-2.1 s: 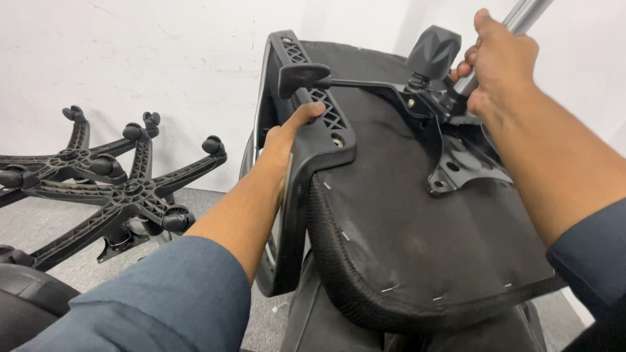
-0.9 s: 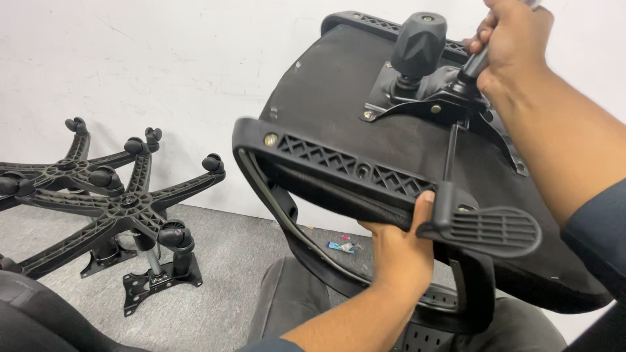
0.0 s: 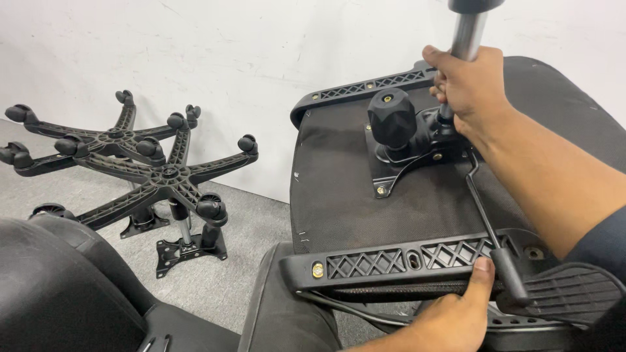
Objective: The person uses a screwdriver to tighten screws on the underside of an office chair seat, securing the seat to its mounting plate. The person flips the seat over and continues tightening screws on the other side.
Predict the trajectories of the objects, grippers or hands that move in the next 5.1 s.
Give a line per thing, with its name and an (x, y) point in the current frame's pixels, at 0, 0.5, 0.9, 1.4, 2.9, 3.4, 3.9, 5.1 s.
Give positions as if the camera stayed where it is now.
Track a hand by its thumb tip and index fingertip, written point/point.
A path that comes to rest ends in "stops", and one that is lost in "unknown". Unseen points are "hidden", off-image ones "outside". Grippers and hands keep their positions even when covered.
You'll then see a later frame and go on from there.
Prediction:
black office chair seat with armrests and gas lift: (435, 191) (446, 198) (447, 200) (441, 199) (427, 206) (414, 187) (438, 139) (437, 238)
left hand: (484, 259)/(464, 314) (388, 155)/(360, 173) (412, 150)/(375, 120) (412, 153)/(397, 119) (290, 159)/(272, 175) (281, 159)/(293, 166) (321, 133)/(335, 152) (387, 272)/(344, 308)
right hand: (425, 50)/(437, 65) (442, 64)/(453, 79) (441, 66)/(452, 78) (429, 78)/(432, 86) (424, 61)/(427, 98) (410, 30)/(417, 64) outside (437, 91)/(450, 111)

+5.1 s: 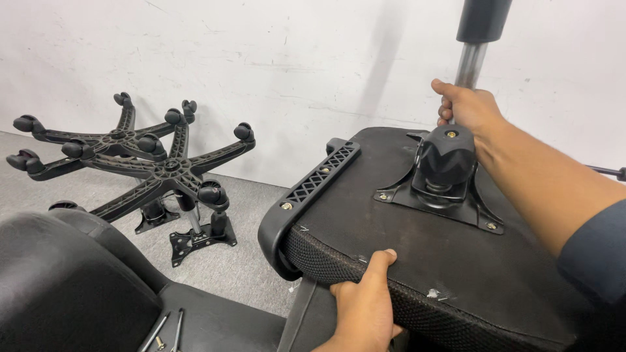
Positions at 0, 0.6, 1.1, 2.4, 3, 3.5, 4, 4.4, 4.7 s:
black office chair seat with armrests and gas lift: (435, 220) (437, 230) (435, 231) (426, 233) (428, 232) (426, 239) (422, 245) stops
black-handled screwdriver: (176, 344) (176, 344) (176, 344) (176, 344) (176, 344) (176, 344) (176, 344) (176, 344) outside
left hand: (389, 250)/(348, 290) (395, 281)/(342, 325) (345, 197)/(315, 186) (327, 199)/(294, 188) (329, 196)/(302, 193) (322, 183)/(316, 197) (234, 245)/(218, 253) (200, 311)/(194, 311) (198, 296)/(197, 301)
right hand: (434, 84)/(447, 103) (432, 101)/(446, 116) (434, 107)/(451, 121) (415, 109)/(428, 119) (428, 96)/(425, 111) (456, 66)/(467, 58) (334, 169)/(336, 156) (330, 174)/(331, 166) (332, 172)/(335, 166)

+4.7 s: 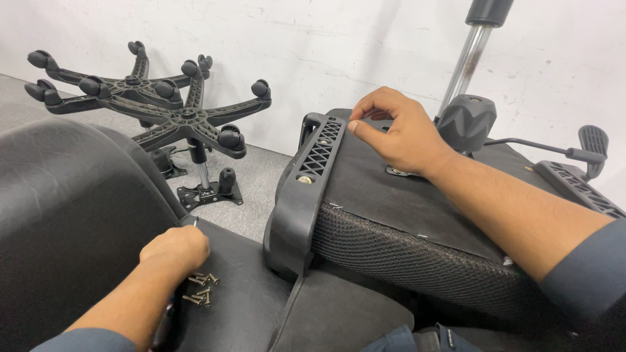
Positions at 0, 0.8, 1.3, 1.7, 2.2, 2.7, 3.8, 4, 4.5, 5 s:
black-handled screwdriver: (176, 298) (365, 83) (387, 97) (394, 97) (399, 92) (425, 87) (492, 66) (476, 67) (437, 107) (435, 106)
left hand: (195, 246)/(192, 252) (313, 73)/(329, 81) (222, 229)/(218, 225) (195, 259)/(202, 262) (317, 134)/(300, 162) (335, 170)/(318, 183) (450, 126)/(435, 101) (445, 122)/(429, 115) (426, 153)/(409, 131) (409, 152)/(413, 135)
right hand: (353, 125)/(355, 121) (383, 86)/(381, 76) (408, 70)/(402, 82) (426, 54)/(419, 71) (436, 42)/(428, 60) (475, 28)/(455, 50) (549, 20)/(519, 45) (518, 40)/(490, 57) (475, 79)/(452, 88) (472, 76)/(447, 87)

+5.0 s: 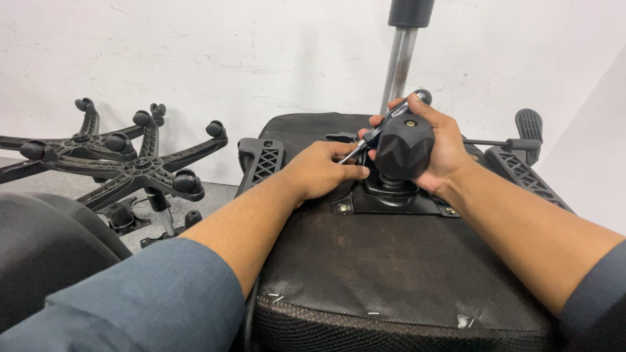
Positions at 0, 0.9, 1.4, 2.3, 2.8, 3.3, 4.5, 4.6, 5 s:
black-handled screwdriver: (379, 130) (384, 123) (369, 111) (359, 117) stops
left hand: (365, 175)/(367, 155) (348, 157)/(364, 155) (350, 162)/(363, 151) (354, 171)/(360, 163) (354, 173)/(365, 167) (353, 173)/(361, 172) (353, 171)/(364, 167) stops
right hand: (412, 94)/(391, 106) (413, 85)/(391, 97) (370, 65)/(367, 73) (358, 80)/(356, 35) (349, 67)/(353, 37) (356, 63)/(362, 34) stops

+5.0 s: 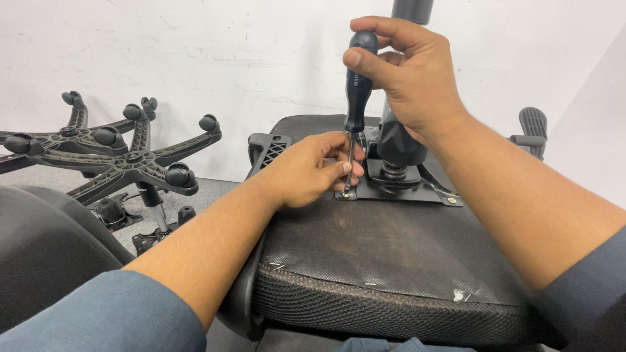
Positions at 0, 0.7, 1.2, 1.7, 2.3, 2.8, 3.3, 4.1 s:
left hand: (349, 163)/(361, 159) (352, 166)/(354, 168) (355, 169)/(347, 170) (361, 169)/(346, 168) (349, 169)/(355, 165) (352, 174)/(343, 170) (353, 168)/(353, 161) (354, 166)/(355, 159)
right hand: (350, 58)/(353, 30) (358, 51)/(346, 31) (370, 46)/(353, 30) (368, 42)/(352, 23) (358, 49)/(351, 31) (355, 52)/(345, 28) (358, 50)/(348, 27) (351, 66)/(352, 24)

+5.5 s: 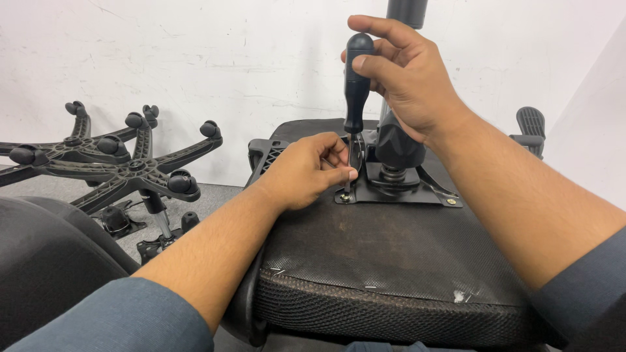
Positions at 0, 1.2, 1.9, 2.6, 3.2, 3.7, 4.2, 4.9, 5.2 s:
left hand: (356, 173)/(345, 168) (353, 181)/(352, 174) (353, 176)/(357, 166) (347, 191)/(358, 174) (353, 197)/(353, 173) (356, 198)/(348, 169) stops
right hand: (358, 64)/(350, 29) (359, 61)/(353, 31) (367, 60)/(353, 31) (363, 58)/(356, 28) (373, 51)/(358, 29) (368, 60)/(357, 29) (366, 59)/(356, 29) (360, 60)/(355, 31) (352, 67)/(355, 25)

